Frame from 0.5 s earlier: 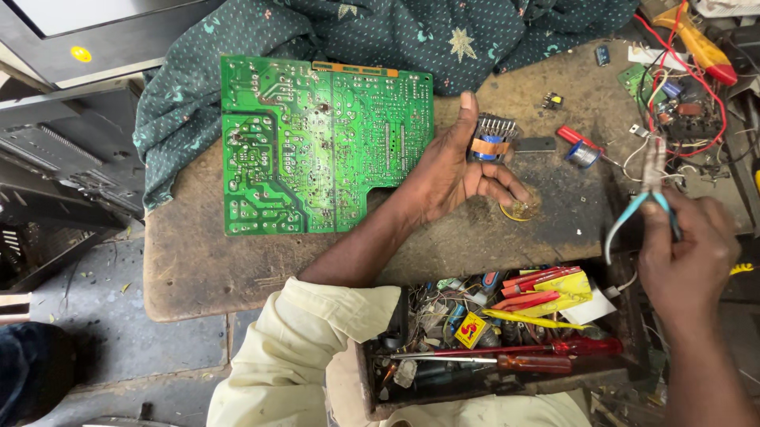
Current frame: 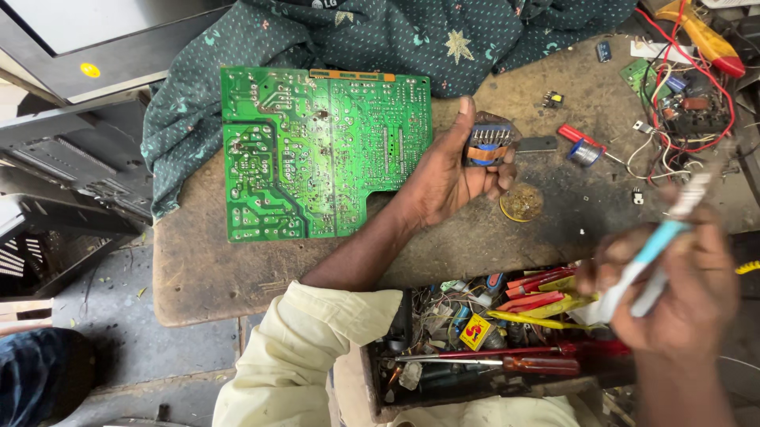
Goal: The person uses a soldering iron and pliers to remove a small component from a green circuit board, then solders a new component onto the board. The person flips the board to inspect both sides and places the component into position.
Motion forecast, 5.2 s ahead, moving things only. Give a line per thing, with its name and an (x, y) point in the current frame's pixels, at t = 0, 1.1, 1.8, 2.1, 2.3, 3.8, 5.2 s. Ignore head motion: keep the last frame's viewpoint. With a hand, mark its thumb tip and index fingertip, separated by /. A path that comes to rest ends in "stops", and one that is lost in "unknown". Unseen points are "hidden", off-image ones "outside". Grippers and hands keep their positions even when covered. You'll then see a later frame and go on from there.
green and orange circuit board: (325, 151) (325, 151) (325, 151) (325, 151) (325, 151) (325, 151) (360, 162)
blue-handled needle-nose pliers: (667, 230) (492, 216) (491, 215) (490, 215) (491, 225) (588, 187) (588, 187)
small blue transformer with pins: (488, 145) (490, 146) (490, 150) (488, 151) (487, 151) (471, 160) (289, 285)
left hand: (458, 100)/(512, 138) (455, 105)/(510, 137) (453, 106)/(512, 146) (452, 108)/(509, 149) (454, 107)/(512, 150) (465, 128)/(468, 154) (319, 273)/(310, 270)
right hand: (683, 244)/(665, 216) (495, 234)/(466, 209) (498, 227)/(466, 216) (500, 225)/(469, 221) (503, 231)/(470, 216) outside (423, 127)/(421, 78)

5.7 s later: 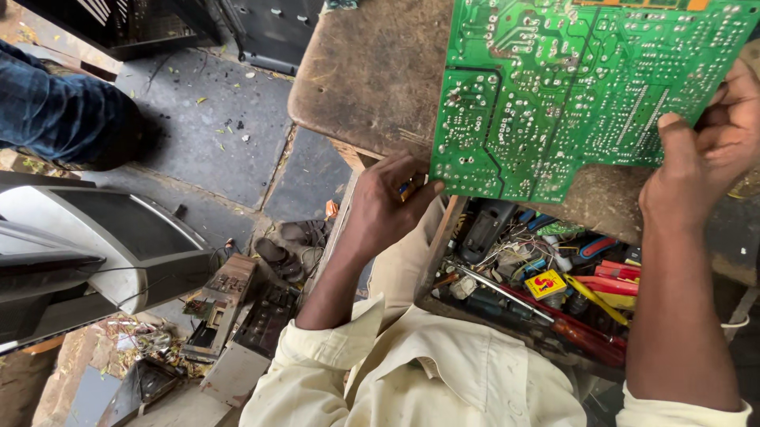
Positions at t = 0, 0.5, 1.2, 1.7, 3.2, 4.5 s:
green and orange circuit board: (582, 93) (572, 99) (597, 94) (603, 158) (598, 118) (574, 151)
small blue transformer with pins: (411, 186) (408, 196) (420, 202) hidden (563, 196) (568, 181)
left hand: (441, 185)/(430, 175) (442, 190)/(434, 184) (456, 195)/(450, 185) (430, 184)/(441, 169) (591, 168)/(586, 52) (492, 122)/(476, 96)
right hand: (667, 120)/(683, 96) (666, 127)/(674, 120) (690, 107)/(713, 76) outside/(718, 114) (572, 207)/(580, 147) (574, 197)/(586, 161)

